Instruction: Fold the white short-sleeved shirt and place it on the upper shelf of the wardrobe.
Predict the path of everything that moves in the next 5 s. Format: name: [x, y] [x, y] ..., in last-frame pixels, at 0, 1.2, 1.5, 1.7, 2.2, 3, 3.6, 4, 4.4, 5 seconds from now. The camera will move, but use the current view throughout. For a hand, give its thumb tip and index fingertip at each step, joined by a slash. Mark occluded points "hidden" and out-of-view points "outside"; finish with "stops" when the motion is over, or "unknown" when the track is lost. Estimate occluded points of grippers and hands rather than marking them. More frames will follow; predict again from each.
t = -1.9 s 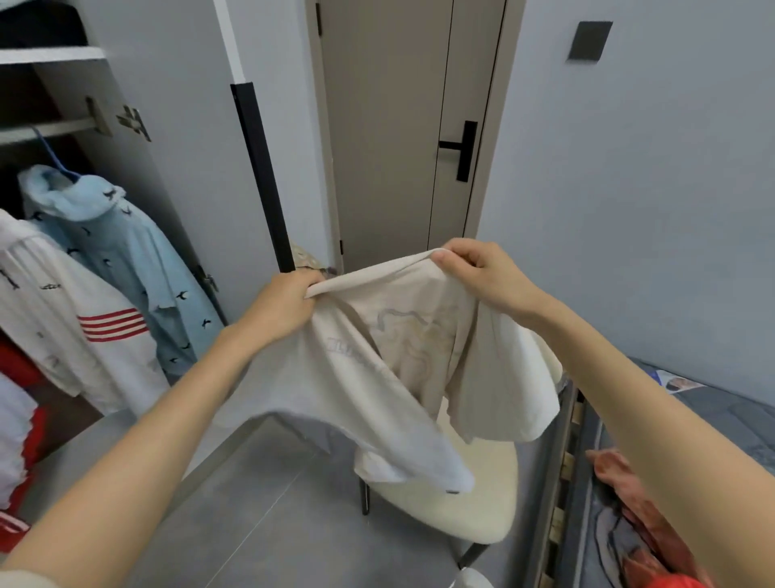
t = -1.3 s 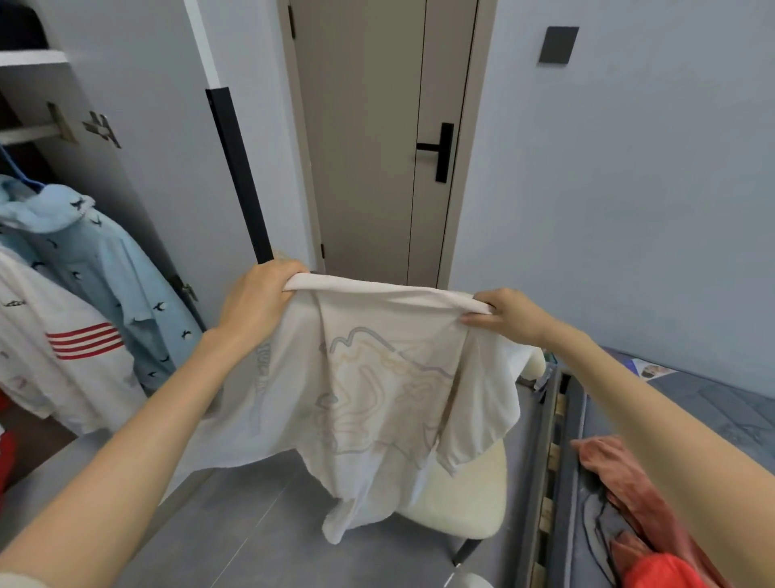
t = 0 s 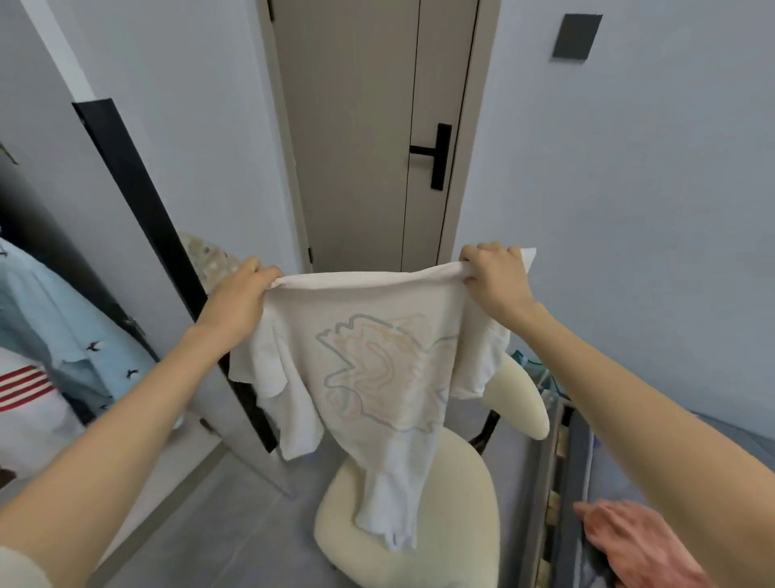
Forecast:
white short-sleeved shirt: [378, 376] [401, 510] [405, 503] [406, 499] [406, 492] [416, 492] [416, 500] [415, 503] [413, 503] [414, 510]
left hand: [258, 287]/[278, 284] outside/[352, 570] [380, 562]/[396, 536] [407, 543]/[420, 520] [449, 523]/[441, 508] [446, 578]/[453, 559] outside outside outside outside
right hand: [481, 273]/[470, 263] outside [480, 574]/[490, 555] [483, 551]/[490, 547] [467, 516]/[463, 517] [475, 576]/[500, 581] outside outside outside outside

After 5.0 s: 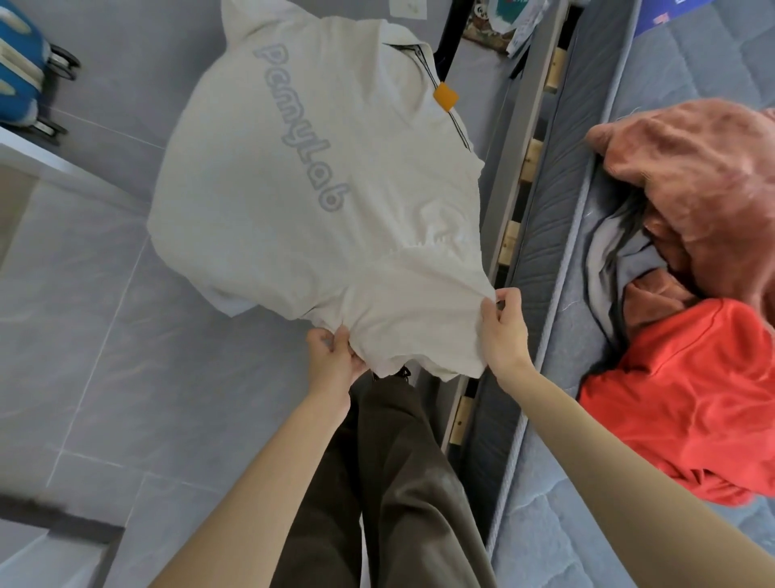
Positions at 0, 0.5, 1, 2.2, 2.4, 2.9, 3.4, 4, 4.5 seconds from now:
white short-sleeved shirt: [325, 182] [326, 185] [304, 150] [314, 163] [315, 175] [308, 168] [315, 168] [321, 158] [317, 167]
left hand: [340, 326]/[339, 332] [386, 345]/[379, 351] [290, 211]/[294, 210] [335, 308]/[350, 251] [342, 318]/[347, 262] [307, 253]/[306, 252] [264, 102]/[239, 70] [297, 44]/[273, 22] [265, 52]/[274, 48]
right hand: [490, 297]/[486, 302] [468, 322]/[463, 340] [443, 175]/[433, 182] [456, 260]/[476, 247] [458, 281]/[483, 269] [405, 170]/[411, 156] [366, 54]/[367, 22] [339, 82]/[353, 88] [345, 56]/[357, 53]

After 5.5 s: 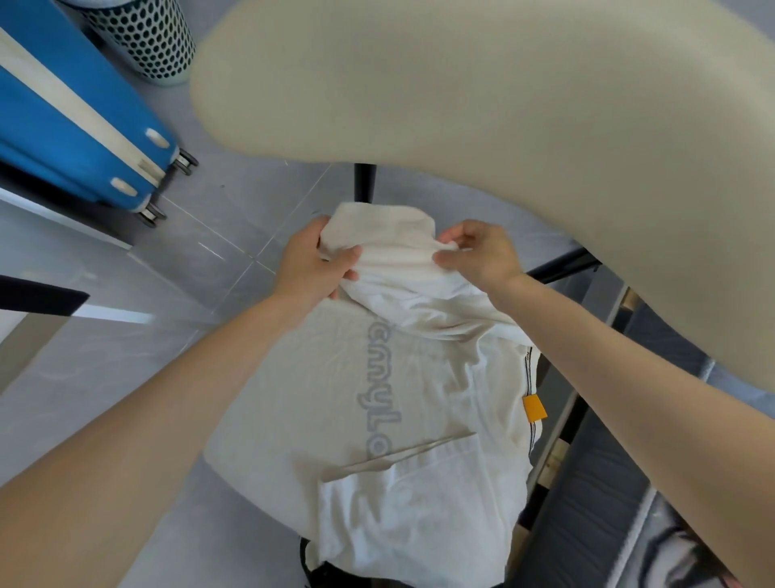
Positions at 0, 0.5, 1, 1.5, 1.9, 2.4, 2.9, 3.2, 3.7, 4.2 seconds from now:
white short-sleeved shirt: [381, 400] [374, 436] [382, 424] [391, 407] [381, 410] [382, 418] [387, 417] [405, 413] [420, 413] [434, 409]
left hand: [356, 245]/[351, 232] [355, 426]/[359, 405] [354, 307]/[338, 306] [346, 281]/[314, 251] [343, 342]/[350, 315] [348, 338]/[364, 328] [401, 361]/[433, 332] [472, 356]/[539, 333] [499, 334]/[549, 345] [503, 297]/[517, 300]
right hand: [433, 257]/[438, 241] [492, 402]/[484, 392] [450, 312]/[466, 322] [483, 304]/[506, 284] [490, 345]/[485, 312] [456, 372]/[451, 370] [505, 389]/[536, 371] [493, 478]/[547, 420] [478, 507]/[506, 470] [545, 469]/[562, 464]

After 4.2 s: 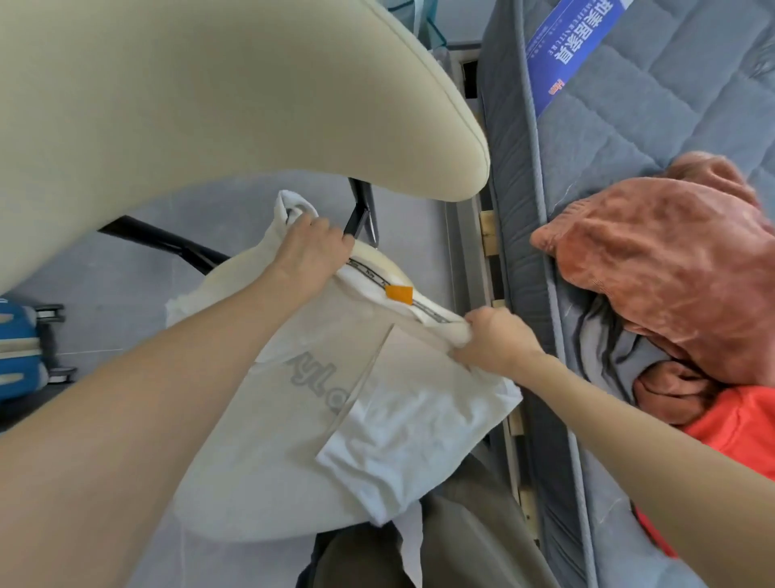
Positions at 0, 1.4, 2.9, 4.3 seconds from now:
white short-sleeved shirt: [327, 376] [283, 418] [300, 446] [284, 462]
left hand: [314, 247]/[335, 238] [257, 338]/[286, 305] [162, 442]/[219, 382] [248, 509]/[226, 518]
right hand: [449, 351]/[466, 335] [378, 437]/[393, 429] [424, 503]/[410, 507] [292, 420]/[291, 368]

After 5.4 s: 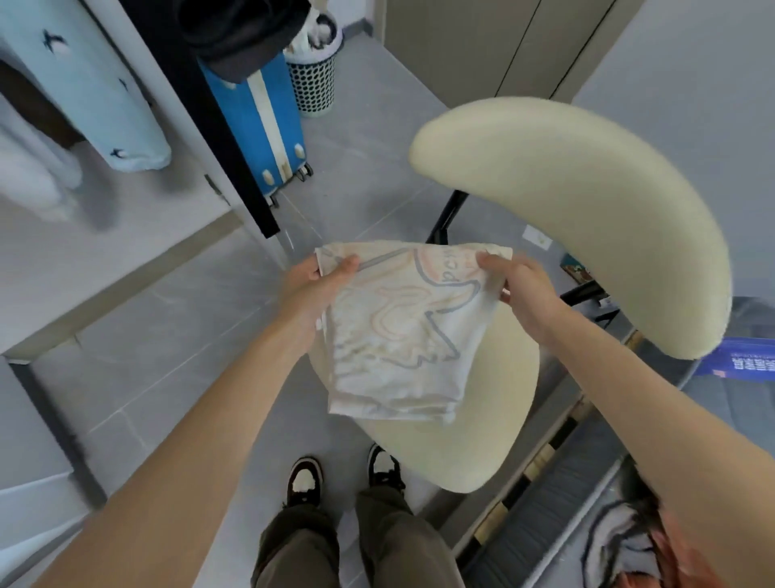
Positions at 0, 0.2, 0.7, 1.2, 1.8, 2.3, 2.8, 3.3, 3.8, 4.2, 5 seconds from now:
white short-sleeved shirt: [406, 327] [428, 220] [432, 348] [440, 372] [436, 349] [432, 347] [429, 356] [313, 395] hidden hidden hidden
left hand: [360, 259]/[357, 261] [361, 198]/[357, 208] [403, 366]/[381, 383] [412, 357]/[407, 358] [404, 329]/[393, 329] [409, 318]/[379, 300] [394, 320]/[377, 308] [193, 381]/[171, 363] unknown
right hand: [476, 259]/[473, 269] [519, 210]/[504, 231] [500, 388]/[503, 402] [510, 377]/[509, 383] [487, 349]/[490, 354] [467, 337]/[502, 336] [465, 335]/[486, 339] [353, 347]/[383, 334] unknown

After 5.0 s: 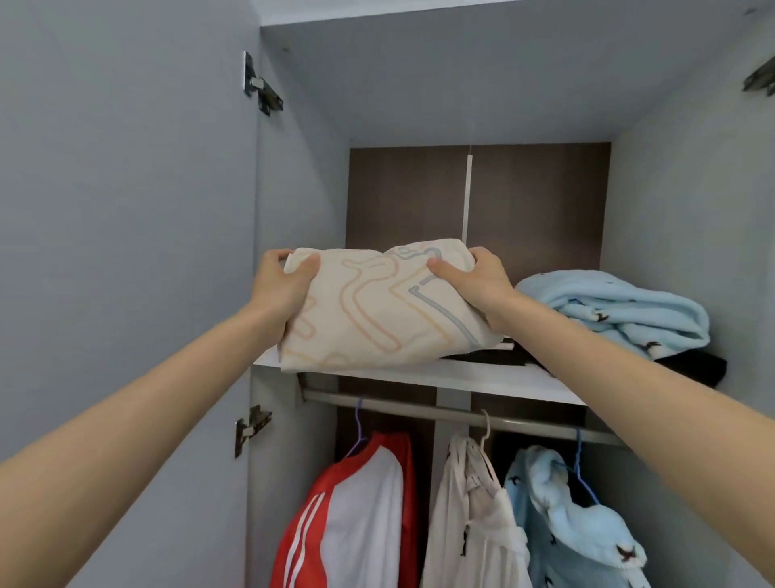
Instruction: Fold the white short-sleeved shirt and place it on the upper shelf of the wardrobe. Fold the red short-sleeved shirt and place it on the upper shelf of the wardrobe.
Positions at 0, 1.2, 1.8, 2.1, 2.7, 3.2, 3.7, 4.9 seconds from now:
white short-sleeved shirt: [385, 306] [338, 318] [341, 324] [327, 320] [327, 320] [327, 320] [327, 320] hidden
left hand: [313, 250]/[298, 250] [310, 309]/[312, 313] [325, 311]/[321, 302] [323, 284]/[321, 270] [370, 322]/[377, 302] [406, 398]/[414, 347] outside unknown
right hand: [430, 255]/[452, 255] [340, 301]/[338, 286] [334, 307]/[333, 299] [352, 267]/[349, 260] [452, 335]/[442, 320] [553, 428]/[529, 398] outside unknown

